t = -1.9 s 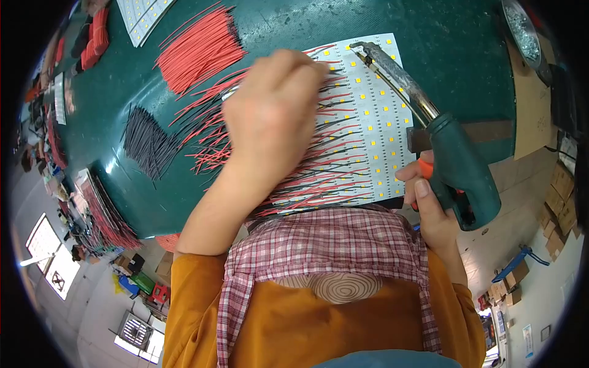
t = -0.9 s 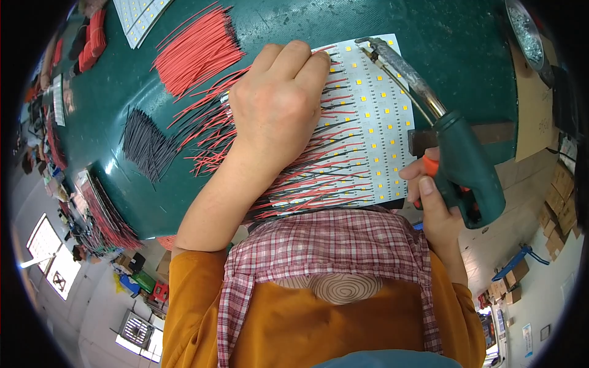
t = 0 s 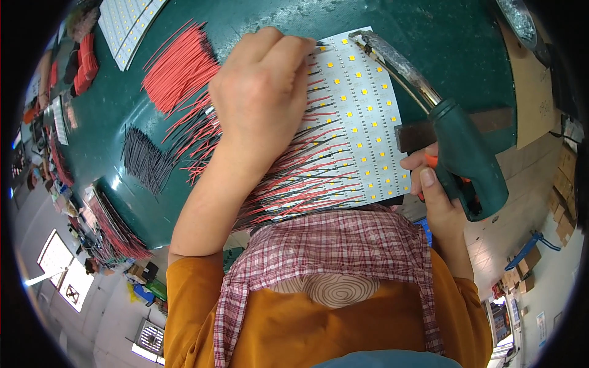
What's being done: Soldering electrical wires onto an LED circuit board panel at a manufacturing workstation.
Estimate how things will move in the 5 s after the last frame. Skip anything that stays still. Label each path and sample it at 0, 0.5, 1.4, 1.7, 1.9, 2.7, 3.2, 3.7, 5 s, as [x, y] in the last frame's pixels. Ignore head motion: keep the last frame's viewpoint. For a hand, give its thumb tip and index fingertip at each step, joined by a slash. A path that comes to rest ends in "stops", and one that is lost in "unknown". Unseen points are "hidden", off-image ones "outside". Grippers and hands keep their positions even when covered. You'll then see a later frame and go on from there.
green soldering gun: [454, 127] [445, 130] [444, 132] [438, 127] [456, 131] [443, 147] [450, 148] [453, 145] [447, 165]
small bunch of black wires: [318, 44] [328, 50] [332, 49] [332, 49] [331, 49] [336, 64] [336, 65] [336, 62] [344, 78]
left hand: [297, 61]/[307, 52] [309, 68]/[320, 53] [313, 73]/[317, 61] [313, 71]/[318, 59] [312, 73]/[316, 63] [316, 84]/[327, 67] [315, 88]/[325, 68] [315, 85]/[325, 67] [323, 101]/[331, 83]
right hand: [421, 170]/[421, 148] [414, 173]/[408, 161] [414, 176]/[413, 148] [407, 175]/[400, 160] [422, 173]/[422, 143] [412, 189]/[410, 170] [417, 189]/[417, 160] [418, 186]/[418, 157] [410, 197]/[406, 185]

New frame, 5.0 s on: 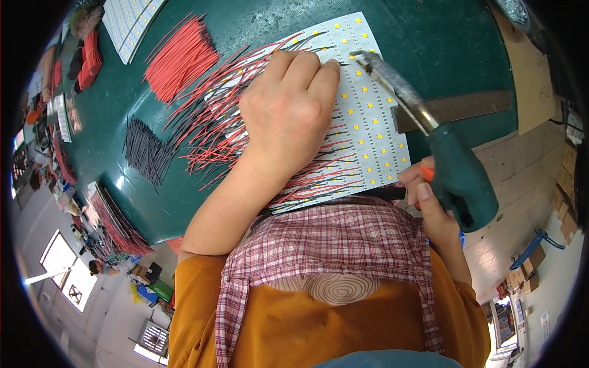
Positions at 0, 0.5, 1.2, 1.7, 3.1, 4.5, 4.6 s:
green soldering gun: [449, 150] [446, 165] [445, 166] [445, 162] [448, 139] stops
small bunch of black wires: [341, 63] [341, 81] [343, 78] hidden hidden hidden hidden
left hand: [321, 86]/[329, 68] [320, 98]/[332, 85] [318, 92]/[335, 83] [321, 103]/[333, 85] [163, 22]/[163, 15] [163, 6]/[156, 11] [166, 2]/[160, 6]
right hand: [412, 184]/[408, 172] [414, 197]/[410, 178] [414, 195]/[408, 184] [415, 193]/[413, 172] [414, 172]/[416, 144] stops

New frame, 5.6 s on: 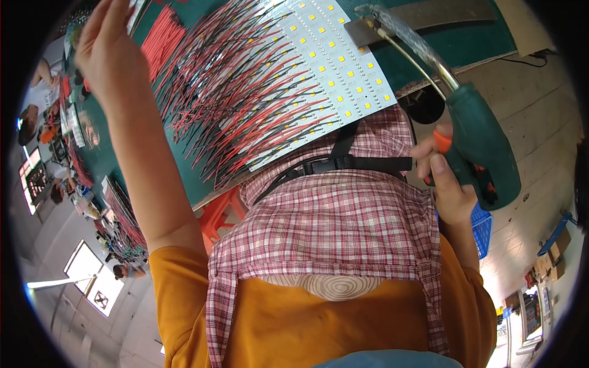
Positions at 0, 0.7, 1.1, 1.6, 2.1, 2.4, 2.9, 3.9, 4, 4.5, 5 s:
green soldering gun: [471, 112] [455, 174] [453, 178] [459, 167] [452, 165] [459, 162] [454, 160] [454, 152] [452, 152] [458, 147] [452, 146]
small bunch of red wires: hidden [346, 96] [348, 94] [343, 91] [344, 84] [345, 85] [340, 75] [336, 69] [335, 68] [331, 65] [334, 62]
left hand: outside [334, 107]/[335, 96] [335, 104]/[338, 93] [330, 103]/[335, 91] [327, 100]/[334, 84] [327, 101]/[334, 85] [324, 91]/[329, 74] [318, 86]/[325, 68] [319, 88]/[326, 69] [316, 82]/[321, 64] [317, 79]/[324, 62]
right hand: [433, 160]/[431, 127] [422, 200]/[419, 194] [423, 198]/[421, 192] [425, 194]/[419, 191] [423, 192]/[417, 188] [423, 192]/[419, 188] [419, 187]/[415, 181] [419, 185]/[416, 178] [420, 185]/[417, 176] [424, 183]/[417, 170] [422, 178]/[416, 171]

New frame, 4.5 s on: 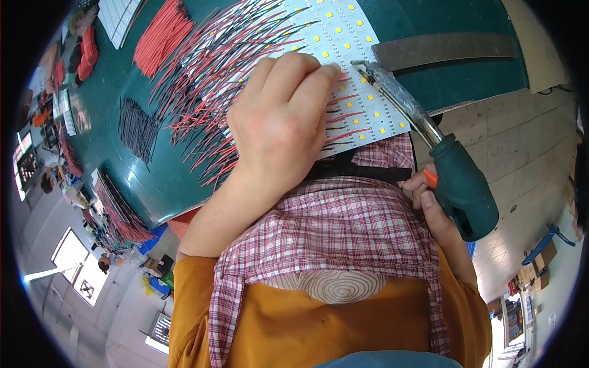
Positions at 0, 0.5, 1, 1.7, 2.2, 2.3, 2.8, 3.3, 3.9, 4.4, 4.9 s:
green soldering gun: [453, 161] [448, 160] [455, 160] [461, 157] [457, 149] [458, 149] [469, 148] [468, 142] [476, 140] [471, 129] [476, 115]
small bunch of red wires: [341, 75] [344, 71] [343, 66] [345, 62] [344, 52] [345, 50] [347, 49] [348, 39] [348, 37] [345, 25] [348, 25]
left hand: [324, 90]/[332, 72] [326, 86]/[335, 70] [327, 82]/[334, 65] [327, 86]/[335, 64] [322, 69]/[334, 50] [323, 70]/[336, 49] [324, 78]/[337, 53] [326, 56]/[338, 38] [330, 62]/[340, 41] [320, 45]/[335, 26] [327, 49]/[337, 30]
right hand: [418, 193]/[413, 180] [417, 188]/[411, 181] [418, 190]/[414, 184] [423, 188]/[421, 166] [425, 182]/[418, 161] [425, 181]/[415, 169] [432, 181]/[429, 154] [433, 176]/[427, 163] [439, 178]/[438, 146] [436, 170]/[432, 152] [443, 174]/[443, 142]

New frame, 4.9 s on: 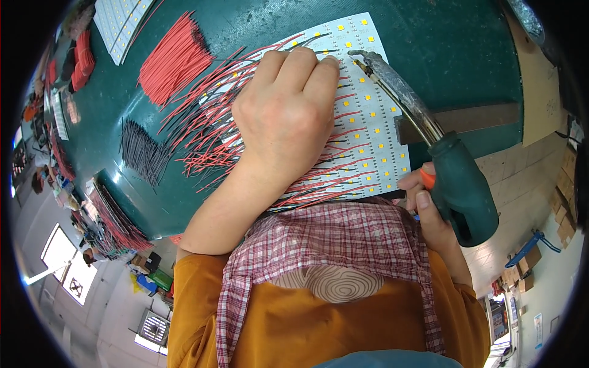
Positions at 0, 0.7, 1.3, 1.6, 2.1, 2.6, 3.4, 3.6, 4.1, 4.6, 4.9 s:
green soldering gun: [448, 144] [451, 139] [482, 140] [474, 127] [474, 126] [467, 126] [475, 122] [470, 125] [464, 127] [461, 128] [489, 133]
small bunch of red wires: [339, 61] [339, 44] hidden hidden hidden hidden hidden hidden hidden hidden hidden
single red wire: hidden hidden hidden hidden hidden hidden hidden [159, 4] [331, 26] stops
left hand: [318, 83]/[328, 67] [318, 66]/[322, 59] [321, 65]/[320, 66] [317, 63]/[319, 60] [165, 44]/[164, 35] [164, 44]/[164, 39] [174, 10]/outside [165, 12]/outside [324, 27]/[318, 25] stops
right hand: [414, 195]/[416, 167] [416, 181]/[417, 162] [432, 177]/[435, 148] [428, 170]/[433, 137] [432, 168]/[436, 136] [429, 170]/[431, 136] [433, 168]/[438, 132] [429, 167]/[434, 132] [427, 171]/[426, 144] [422, 173]/[417, 160] [442, 174]/[446, 146]

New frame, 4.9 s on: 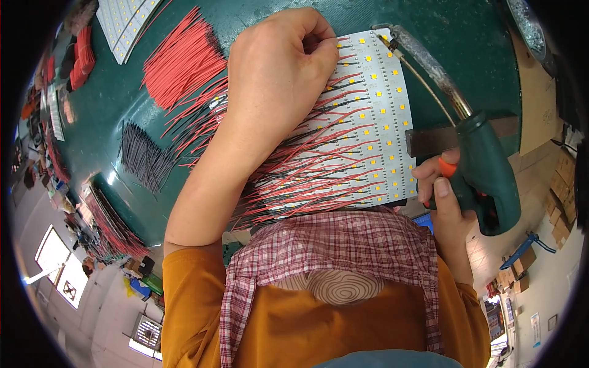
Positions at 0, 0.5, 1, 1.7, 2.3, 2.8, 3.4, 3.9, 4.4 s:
green soldering gun: [479, 141] [475, 158] [467, 136] [464, 136] [464, 146] [437, 198] [429, 208] [431, 205] [429, 201]
small bunch of black wires: hidden hidden hidden [109, 114] [110, 148] [361, 158] [367, 146] [365, 144] [365, 134]
left hand: [325, 43]/[320, 41] [157, 82]/[155, 62] [123, 120]/[120, 118] [109, 116]/[107, 114] [138, 137]/[140, 140] [332, 163]/[344, 151] [351, 152]/[359, 147] [351, 153]/[357, 147] [346, 146]/[355, 135]
right hand: [434, 180]/[438, 153] [437, 194]/[444, 165] [430, 176]/[436, 151] [425, 172]/[430, 144] [427, 182]/[431, 155] [405, 219]/[405, 205] [401, 221]/[402, 215] stops

